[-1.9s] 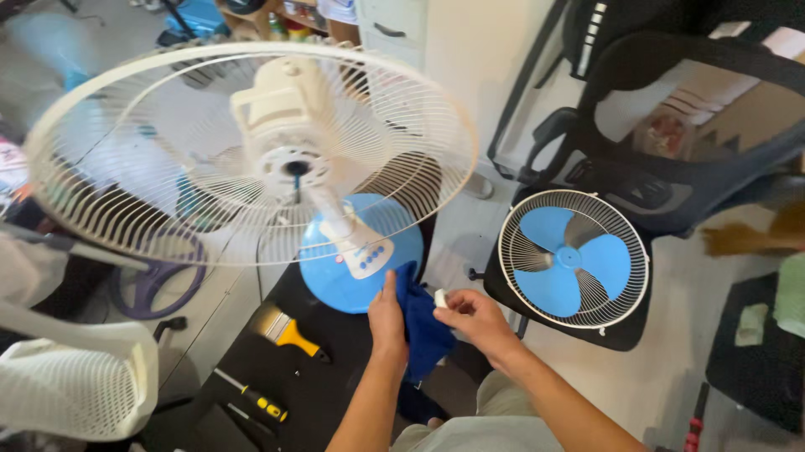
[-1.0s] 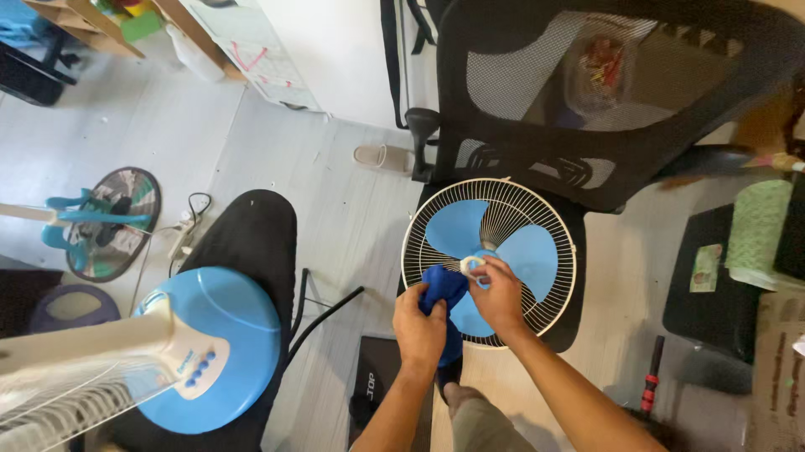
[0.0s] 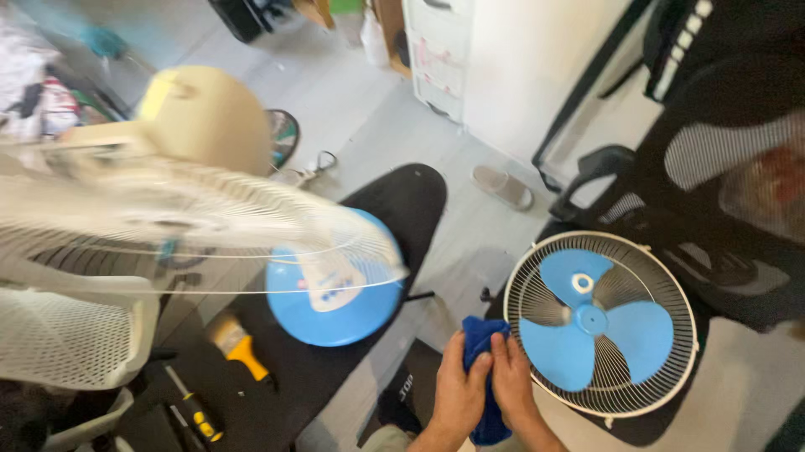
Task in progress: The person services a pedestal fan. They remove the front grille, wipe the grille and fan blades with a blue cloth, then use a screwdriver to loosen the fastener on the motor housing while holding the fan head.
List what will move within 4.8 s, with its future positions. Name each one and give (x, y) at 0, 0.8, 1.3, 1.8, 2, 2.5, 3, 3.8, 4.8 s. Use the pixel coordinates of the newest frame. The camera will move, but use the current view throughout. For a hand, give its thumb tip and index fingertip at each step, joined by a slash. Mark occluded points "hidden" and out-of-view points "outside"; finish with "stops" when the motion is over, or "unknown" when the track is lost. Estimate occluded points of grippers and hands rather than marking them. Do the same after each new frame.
blue cloth: (485, 364) (275, 338) (276, 351) (281, 405) (289, 406) outside outside (573, 308) outside
white rear fan grille: (176, 232) (334, 159) (347, 162) (359, 172) (353, 181) (423, 244) (579, 288) (507, 344) (611, 362)
left hand: (484, 359)/(466, 334) (233, 285)/(253, 266) (241, 280)/(270, 285) (260, 344)/(274, 316) (265, 348)/(277, 320) (346, 441)/(360, 405) outside (551, 253)/(526, 225) outside/(532, 403)
right hand: (497, 332)/(486, 336) (221, 319)/(195, 284) (208, 298)/(181, 246) (317, 382)/(331, 366) (388, 379)/(400, 362) (432, 436)/(464, 369) outside outside outside

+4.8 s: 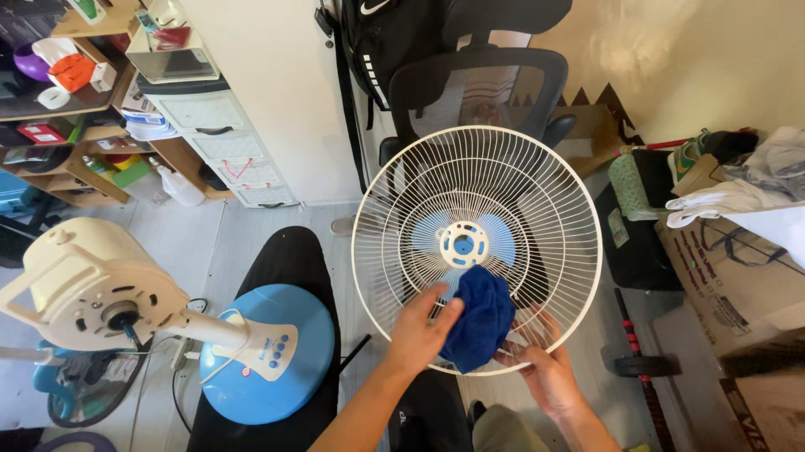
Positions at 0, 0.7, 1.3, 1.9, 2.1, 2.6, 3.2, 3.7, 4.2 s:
blue cloth: (479, 319) (486, 295) (472, 312) (506, 252) (531, 277) (575, 185) (527, 182) (428, 312) (542, 239)
white rear fan grille: (470, 246) (456, 235) (455, 221) (472, 223) (472, 227) (515, 246) (524, 263) (501, 245) (465, 232)
left hand: (454, 307)/(435, 280) (437, 354)/(417, 305) (449, 338)/(423, 292) (462, 344)/(433, 297) (459, 346)/(430, 303) (482, 375)/(459, 319) (477, 384)/(458, 326) (482, 357)/(475, 324) (457, 350)/(430, 307)
right hand: (523, 353)/(532, 303) (481, 328)/(501, 264) (478, 338)/(473, 323) (504, 288)/(496, 259) (529, 298)/(539, 291) (546, 188)/(562, 167) (551, 154)/(575, 136) (441, 335)/(434, 330) (534, 231)/(541, 227)

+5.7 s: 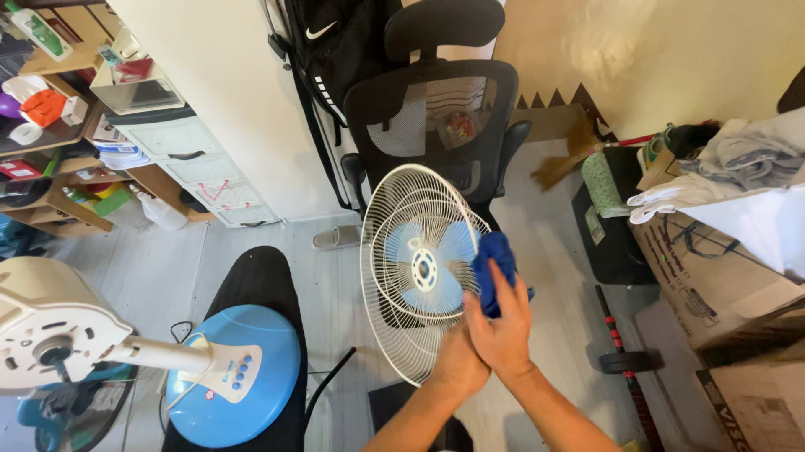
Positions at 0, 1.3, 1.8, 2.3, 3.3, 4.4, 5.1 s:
blue cloth: (494, 266) (424, 296) (419, 229) (444, 215) (466, 334) (494, 332) (534, 327)
white rear fan grille: (424, 271) (432, 240) (431, 292) (415, 291) (410, 330) (429, 335) (443, 336)
left hand: (494, 340)/(497, 319) (421, 332)/(430, 293) (422, 360)/(432, 295) (426, 354)/(439, 307) (448, 327)/(439, 328) (436, 307)/(418, 323) (395, 328)/(385, 347)
right hand: (471, 300)/(490, 265) (415, 324)/(405, 313) (416, 190)/(418, 192) (470, 183)/(474, 178) (455, 305)/(441, 296) (485, 288)/(474, 282) (533, 272)/(517, 268)

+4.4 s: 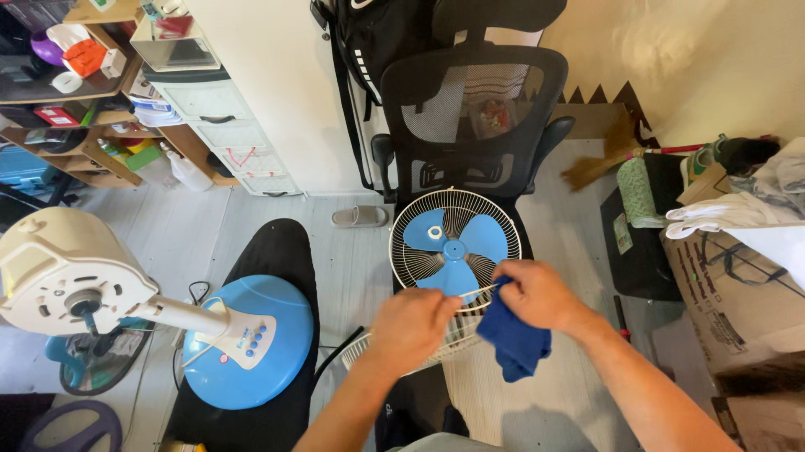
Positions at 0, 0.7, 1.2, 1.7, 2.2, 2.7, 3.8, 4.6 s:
blue cloth: (513, 334) (554, 333) (493, 359) (539, 345) (475, 368) (536, 347) (520, 349) (564, 344)
white rear fan grille: (447, 329) (460, 331) (460, 329) (446, 340) (456, 334) (449, 336) (463, 329) (470, 322)
left hand: (459, 302)/(438, 316) (414, 318)/(401, 336) (473, 307)/(451, 328) (390, 307)/(383, 337) (453, 292)/(444, 318) (391, 293)/(389, 324) (453, 285)/(444, 310) (394, 266)/(397, 301)
right hand: (509, 288)/(498, 280) (560, 277)/(544, 271) (482, 322)/(476, 314) (543, 289)/(526, 281) (471, 328)/(470, 322) (543, 292)/(530, 282) (523, 299)/(513, 286) (579, 285)/(566, 281)

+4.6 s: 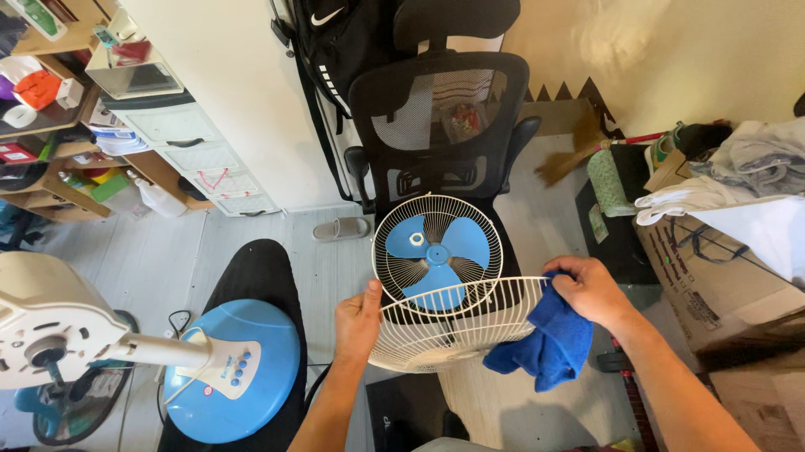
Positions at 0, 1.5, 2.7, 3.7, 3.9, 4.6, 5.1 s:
blue cloth: (548, 339) (484, 292) (542, 289) (524, 314) (506, 326) (543, 317) (526, 214)
white rear fan grille: (455, 326) (447, 307) (477, 287) (495, 252) (471, 249) (422, 228) (504, 276)
left hand: (375, 278)/(381, 313) (406, 314)/(428, 314) (411, 307)/(438, 296) (446, 354)/(446, 357) (444, 350)/(444, 338) (395, 337)/(367, 298) (449, 380)/(423, 332)
right hand: (557, 280)/(545, 277) (517, 263)/(494, 257) (568, 265)/(562, 266) (563, 313)/(553, 284) (530, 318)/(528, 299) (550, 287)/(571, 284) (504, 219)/(547, 200)

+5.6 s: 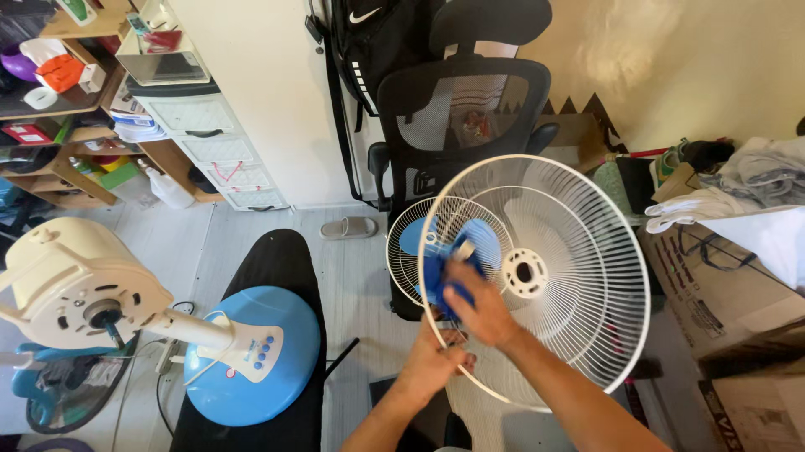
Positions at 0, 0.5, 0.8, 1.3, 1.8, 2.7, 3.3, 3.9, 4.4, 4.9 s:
blue cloth: (450, 274) (531, 322) (525, 317) (510, 288) (467, 236) (472, 233) (482, 259) (526, 281) (528, 284) (513, 286)
white rear fan grille: (528, 276) (441, 282) (444, 286) (432, 264) (415, 295) (420, 292) (407, 284) (449, 250) (446, 251) (447, 237)
white plastic lock nut: (430, 237) (430, 237) (430, 237) (430, 237) (430, 237) (459, 217) (423, 228) stops
left hand: (464, 357)/(441, 306) (422, 351)/(402, 330) (425, 352)/(405, 329) (430, 317)/(417, 310) (425, 363)/(399, 359) (423, 363)/(402, 357) (421, 351)/(398, 349) (439, 299)/(424, 291) (428, 305)/(413, 311) (479, 279)/(461, 270)
right hand: (447, 293)/(447, 277) (531, 300)/(547, 309) (551, 290)/(537, 299) (518, 275)/(514, 264) (453, 224)/(456, 216) (455, 226)/(460, 213) (462, 240)/(472, 243) (508, 259)/(511, 258) (520, 265)/(528, 263) (508, 250)/(505, 279)

